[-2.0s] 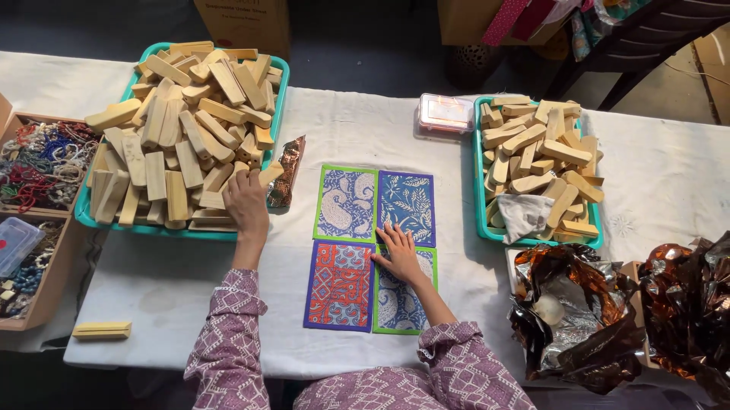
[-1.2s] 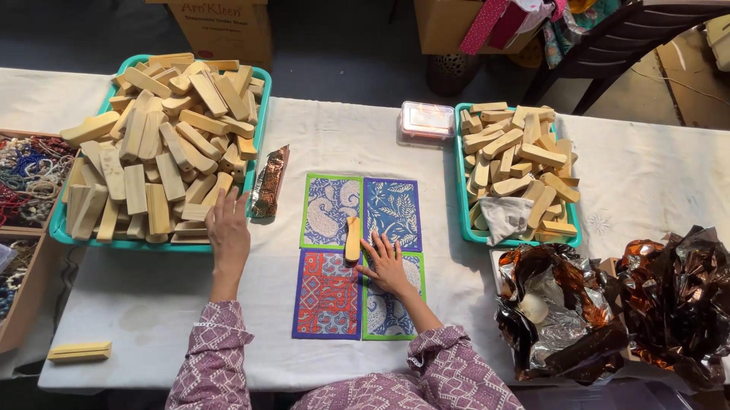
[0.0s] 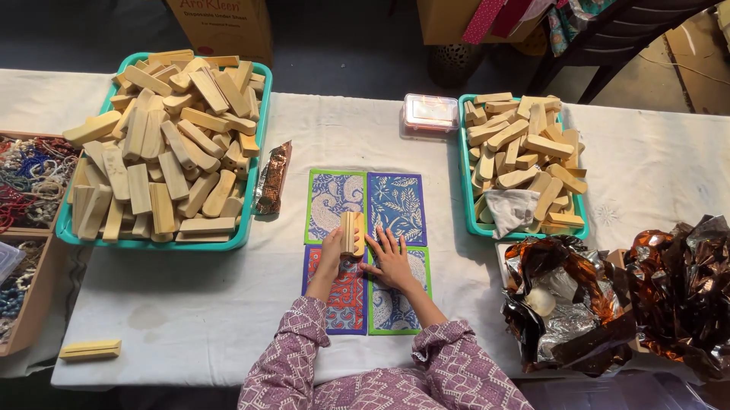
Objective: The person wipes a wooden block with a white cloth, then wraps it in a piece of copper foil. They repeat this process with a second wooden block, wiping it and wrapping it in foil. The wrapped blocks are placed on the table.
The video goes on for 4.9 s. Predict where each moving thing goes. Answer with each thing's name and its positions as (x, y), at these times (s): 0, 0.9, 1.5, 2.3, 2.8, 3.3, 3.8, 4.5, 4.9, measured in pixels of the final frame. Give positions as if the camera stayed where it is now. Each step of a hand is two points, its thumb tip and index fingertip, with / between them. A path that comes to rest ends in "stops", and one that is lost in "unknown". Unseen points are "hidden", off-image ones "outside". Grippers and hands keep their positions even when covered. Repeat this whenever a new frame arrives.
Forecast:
pale wooden block: (359, 237) (359, 237) (359, 237) (359, 237) (359, 237) (359, 237) (361, 236) (388, 254) (402, 249)
grooved wooden block: (350, 232) (208, 205) (216, 209) stops
pale wooden block: hidden hidden hidden (517, 177) (435, 195) (383, 232) stops
white cloth: (511, 211) (511, 211) (511, 211) (511, 211) (511, 211) (510, 209) (505, 202) (398, 231) (412, 225)
left hand: (339, 227)/(351, 225) (216, 208)/(202, 203) (300, 199)/(292, 187) (370, 251)/(362, 230) (372, 252)/(359, 232) (370, 253)/(356, 234) (369, 253)/(357, 235) (397, 266)/(373, 247) (404, 277)/(390, 245)
right hand: (359, 266)/(367, 234) (357, 268)/(365, 235) (357, 268)/(365, 235) (495, 196)/(501, 170) (427, 213)/(430, 208) (476, 214)/(488, 199) (498, 209)/(506, 206) (408, 221)/(383, 217) (406, 230)/(407, 226)

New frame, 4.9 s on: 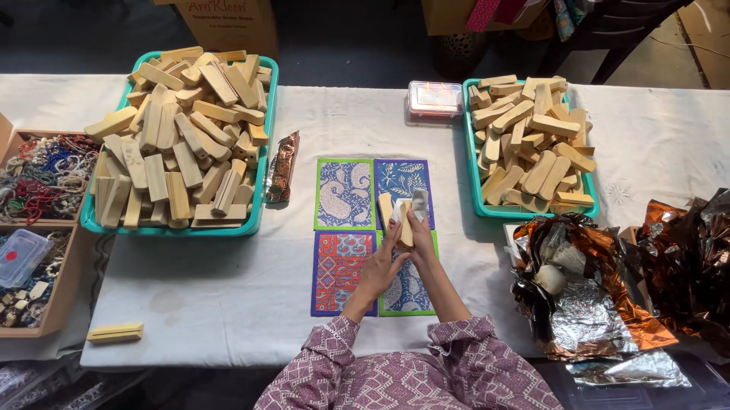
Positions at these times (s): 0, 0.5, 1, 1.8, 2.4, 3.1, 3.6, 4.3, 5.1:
pale wooden block: (404, 224) (377, 218) (377, 216) (381, 220) (362, 222) (379, 226) (377, 224) (377, 235) (365, 227)
white cloth: (415, 206) (393, 217) (402, 227) (387, 219) (385, 241) (388, 221) (394, 231) (384, 228) (391, 209)
left hand: (407, 253)/(392, 221) (387, 236)/(365, 207) (377, 226)/(369, 203) (381, 233)/(371, 216) (363, 218)/(361, 206) (385, 235)/(377, 216) (369, 215)/(371, 208) (389, 245)/(359, 208) (359, 218)/(349, 214)
right hand: (410, 210)/(410, 207) (389, 224)/(385, 220) (408, 209)/(394, 216) (390, 220)/(383, 213) (387, 230)/(374, 227) (391, 218)/(388, 207) (398, 221)/(393, 215) (384, 226)/(376, 220) (392, 212)/(394, 209)

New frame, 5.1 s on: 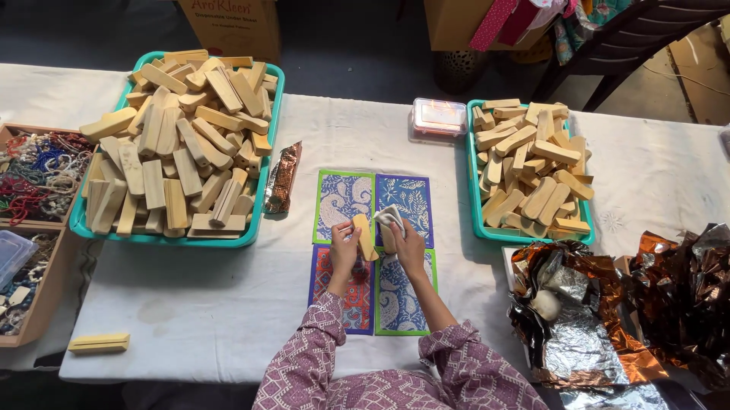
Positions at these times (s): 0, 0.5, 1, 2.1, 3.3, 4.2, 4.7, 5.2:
white cloth: (390, 220) (387, 228) (389, 224) (402, 225) (404, 228) (400, 234) (392, 225) (395, 238)
left hand: (359, 228)/(349, 222) (359, 239)/(356, 231) (392, 252)/(380, 235) (376, 235)/(372, 234) (394, 255)/(390, 234) (382, 238)/(378, 230) (393, 252)/(368, 227) (379, 247)/(354, 225)
right hand: (392, 223)/(394, 220) (379, 228)/(387, 205) (393, 220)/(385, 214) (408, 211)/(403, 205) (412, 219)/(403, 216) (414, 220)/(402, 221) (399, 221)/(389, 220) (400, 236)/(401, 232)

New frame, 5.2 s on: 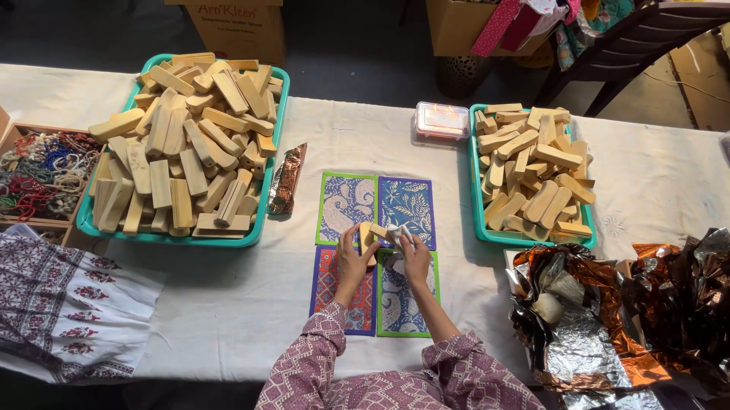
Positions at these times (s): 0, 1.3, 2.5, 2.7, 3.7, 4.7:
pale wooden block: (381, 231) (383, 221) (384, 240) (379, 227) (393, 235) (398, 233)
white cloth: (398, 238) (382, 244) (388, 240) (384, 246) (504, 205) (500, 207)
left hand: (382, 246)/(358, 224) (384, 251)/(354, 224) (395, 263)/(373, 229) (386, 256)/(348, 219) (358, 243)/(362, 236) (357, 238)/(358, 230)
right hand: (403, 236)/(404, 233) (384, 234)/(383, 223) (390, 233)/(389, 223) (385, 241)/(382, 232) (478, 212)/(501, 202) (397, 234)/(401, 212)

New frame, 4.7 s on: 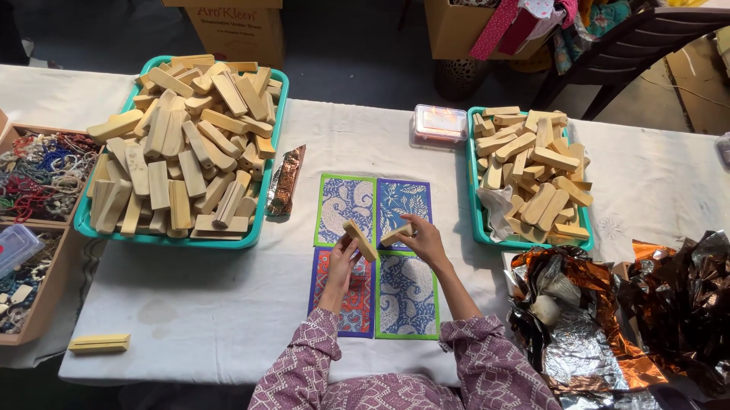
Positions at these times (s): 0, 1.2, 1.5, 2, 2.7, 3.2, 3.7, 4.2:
pale wooden block: (360, 240) (380, 248) (379, 247) stops
pale wooden block: (396, 235) (395, 233) (389, 237) (376, 237) stops
left hand: (355, 240)/(356, 232) (387, 255)/(381, 239) (388, 260)/(379, 246) (362, 254)/(362, 228) (363, 245)/(366, 227) (365, 243)/(371, 227) (363, 244)/(370, 228) (367, 251)/(367, 222)
right hand: (395, 236)/(400, 214) (388, 235)/(388, 222) (393, 236)/(392, 217) (392, 248)/(392, 228) (395, 248)/(392, 228) stops

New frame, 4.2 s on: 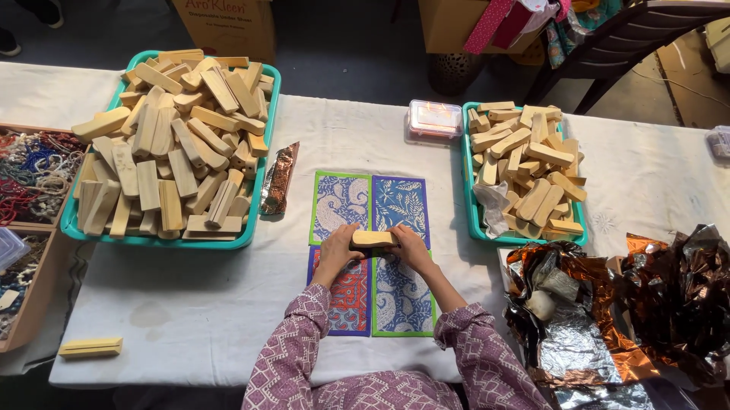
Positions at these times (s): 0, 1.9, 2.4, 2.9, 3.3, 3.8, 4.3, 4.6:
right hand: (386, 250)/(386, 233) (389, 246)/(388, 229) (401, 236)/(409, 219) (566, 263)/(586, 263) (549, 279)/(578, 262) (594, 269)/(617, 265) (580, 299)/(612, 301) (582, 303)/(590, 304)

